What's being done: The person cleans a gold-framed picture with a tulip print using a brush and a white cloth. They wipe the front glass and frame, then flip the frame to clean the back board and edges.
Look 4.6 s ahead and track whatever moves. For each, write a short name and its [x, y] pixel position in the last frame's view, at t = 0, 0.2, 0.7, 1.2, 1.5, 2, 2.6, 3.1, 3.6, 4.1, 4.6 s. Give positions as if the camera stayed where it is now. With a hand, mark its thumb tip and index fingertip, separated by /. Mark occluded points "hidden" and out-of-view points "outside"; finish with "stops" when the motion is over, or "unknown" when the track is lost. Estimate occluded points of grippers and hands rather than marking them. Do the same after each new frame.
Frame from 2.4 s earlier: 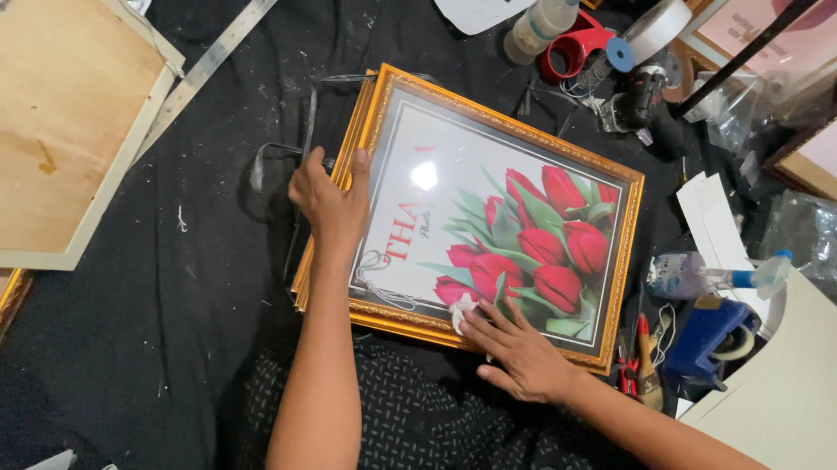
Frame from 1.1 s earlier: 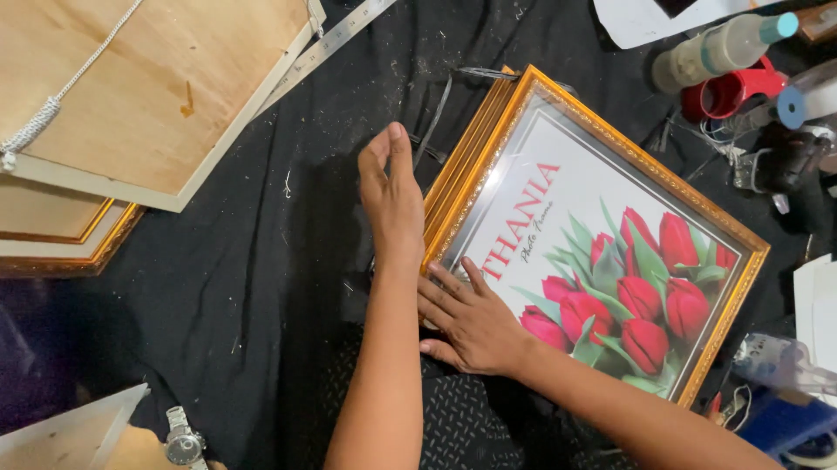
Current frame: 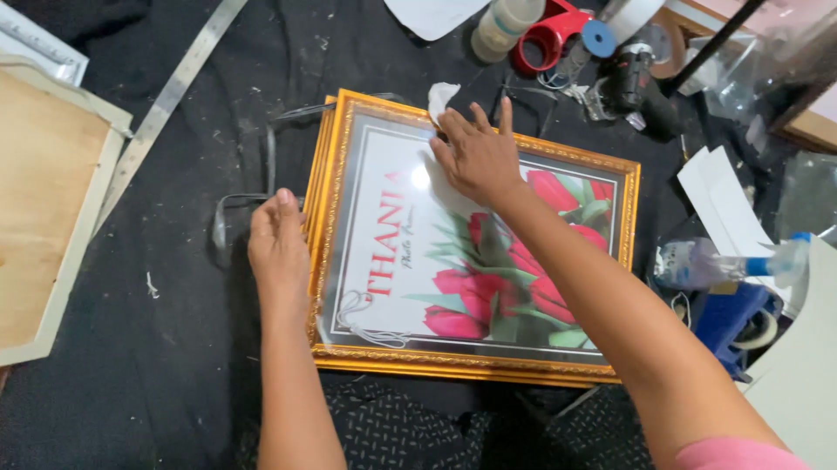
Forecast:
small white cloth: [442, 101] [537, 126] [646, 176] [622, 346] [602, 352] [457, 332] [320, 334] [334, 110] [476, 109] [643, 203] hidden
left hand: [282, 193]/[287, 203] [293, 191]/[285, 200] [326, 198]/[299, 205] [334, 196]/[302, 198] [316, 191]/[282, 192] [213, 201]/[222, 189] [206, 199]/[219, 194] [220, 195]/[227, 194] [274, 192]/[259, 197] [307, 190]/[276, 197] [374, 246]/[340, 230]
right hand: [431, 139]/[440, 118] [527, 164]/[533, 142] [623, 203]/[630, 190] [582, 393]/[608, 352] [536, 372]/[586, 353] [448, 405]/[451, 353] [349, 371]/[307, 344] [334, 157]/[351, 124] [484, 155]/[485, 129] [620, 225]/[622, 216] [648, 304]/[657, 287]

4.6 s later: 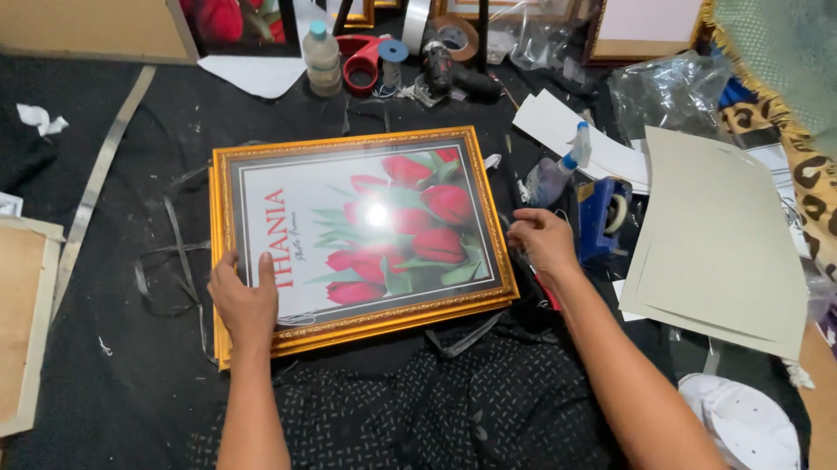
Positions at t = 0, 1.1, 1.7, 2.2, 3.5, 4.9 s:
small white cloth: hidden [486, 150] [431, 274] [424, 271] [411, 290] [443, 318]
left hand: [266, 257]/[236, 255] [472, 147]/[470, 149] [427, 256]/[404, 245] [424, 279]/[420, 274] [401, 291]/[397, 275] [431, 358]/[441, 327]
right hand: [511, 228]/[518, 214] [517, 161]/[529, 162] [437, 262]/[440, 259] [435, 266]/[438, 264] [425, 279]/[418, 276] [453, 241]/[474, 237]

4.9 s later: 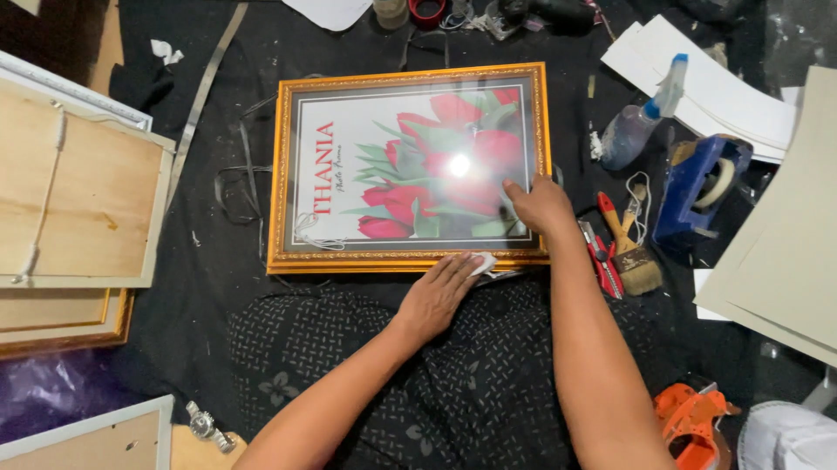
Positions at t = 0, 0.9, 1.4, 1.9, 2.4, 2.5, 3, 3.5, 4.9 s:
small white cloth: [483, 264] [274, 250] [282, 166] [293, 73] [306, 242] [343, 242] [393, 243] [528, 216] [308, 158]
left hand: [462, 299]/[479, 272] [334, 226]/[286, 249] [332, 180]/[283, 172] [331, 98]/[299, 86] [362, 263]/[316, 250] [404, 265]/[356, 248] [440, 280]/[400, 247] [553, 264]/[532, 233] [355, 159]/[314, 163]
right hand: [504, 183]/[537, 184] [511, 180]/[545, 179] [519, 166]/[556, 161] [517, 156]/[560, 157] [526, 156]/[563, 158] [529, 157]/[560, 167] [530, 153]/[556, 164] [531, 146]/[555, 161] [539, 140]/[543, 151]

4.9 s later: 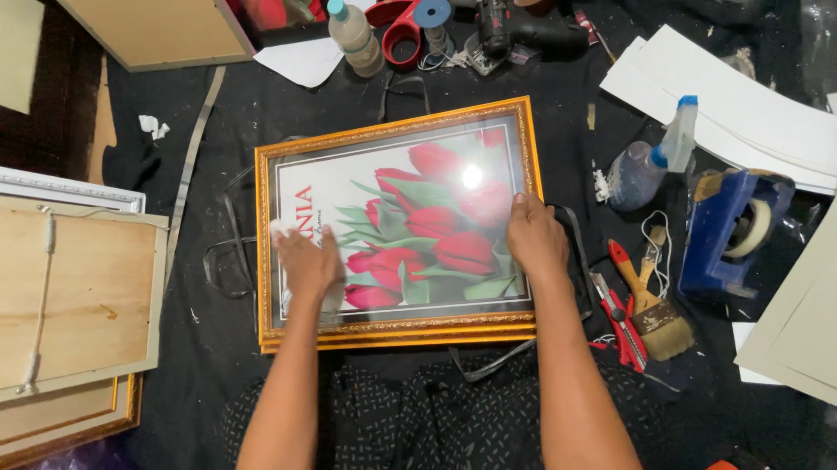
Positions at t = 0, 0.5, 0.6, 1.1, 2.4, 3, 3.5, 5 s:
small white cloth: [282, 231] [477, 181] [382, 187] [470, 178] [344, 150] [515, 114] [468, 117] [335, 322]
left hand: [330, 226]/[292, 231] [506, 218]/[489, 186] [412, 211]/[389, 190] [507, 222]/[483, 189] [377, 177]/[350, 157] [542, 157]/[519, 127] [476, 145]/[470, 119] [392, 336]/[346, 322]
right hand: [518, 195]/[529, 197] [533, 184]/[545, 199] [529, 183]/[547, 200] [533, 183]/[551, 200] [528, 181]/[550, 207] [523, 180]/[549, 205] [522, 190]/[559, 216] [536, 210]/[560, 236]

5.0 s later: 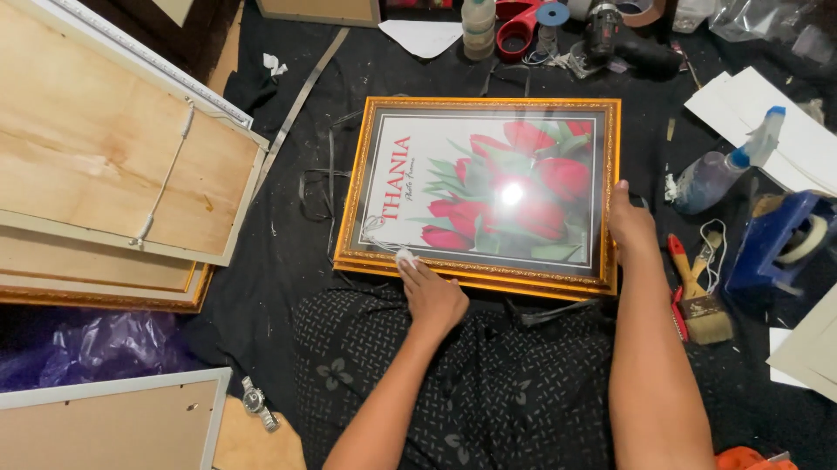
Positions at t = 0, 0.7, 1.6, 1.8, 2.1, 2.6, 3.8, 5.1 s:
small white cloth: [407, 258] [596, 290] [612, 120] [607, 98] [599, 185] [366, 216] [587, 195] [557, 108]
left hand: [455, 281]/[414, 262] [582, 328]/[595, 296] [627, 157]/[606, 126] [623, 136]/[603, 104] [598, 230]/[597, 195] [394, 226]/[363, 218] [592, 259]/[587, 205] [571, 129]/[556, 109]
right hand: [623, 183]/[630, 220] [636, 167]/[624, 209] [667, 153]/[650, 187] [660, 152]/[647, 181] [666, 149]/[648, 178] [643, 160]/[615, 196] [623, 149]/[607, 174] [604, 160]/[595, 176]

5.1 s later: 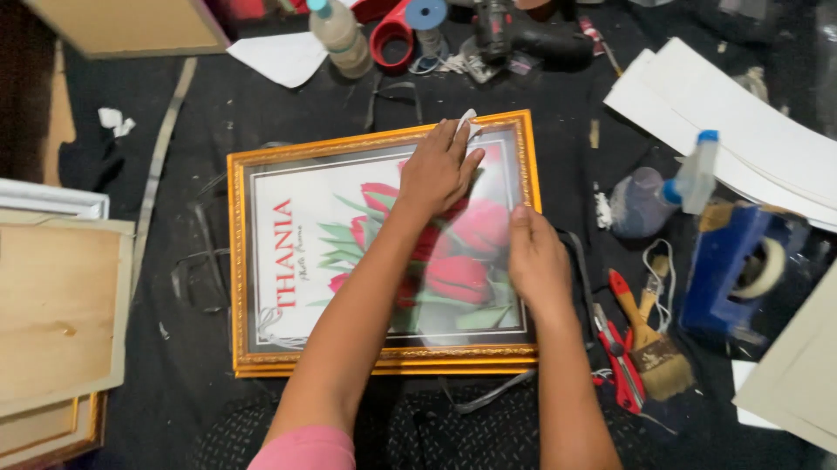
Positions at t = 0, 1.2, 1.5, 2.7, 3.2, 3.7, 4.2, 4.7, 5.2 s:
small white cloth: [467, 124] [538, 157] [541, 281] [257, 304] [257, 166] [248, 311] [265, 263] [282, 217] [278, 306]
left hand: [485, 151]/[467, 123] [560, 198]/[541, 164] [562, 343]/[554, 294] [292, 332]/[250, 297] [284, 185]/[251, 162] [289, 357]/[267, 306] [319, 297]/[289, 255] [337, 235]/[304, 206] [237, 267]/[241, 252]
right hand: [519, 204]/[519, 210] [582, 196]/[567, 209] [595, 192]/[568, 210] [553, 218]/[553, 239] [556, 206]/[559, 228] [554, 213]/[552, 233] [560, 217]/[556, 230] [547, 203]/[543, 222] [477, 267]/[482, 265]

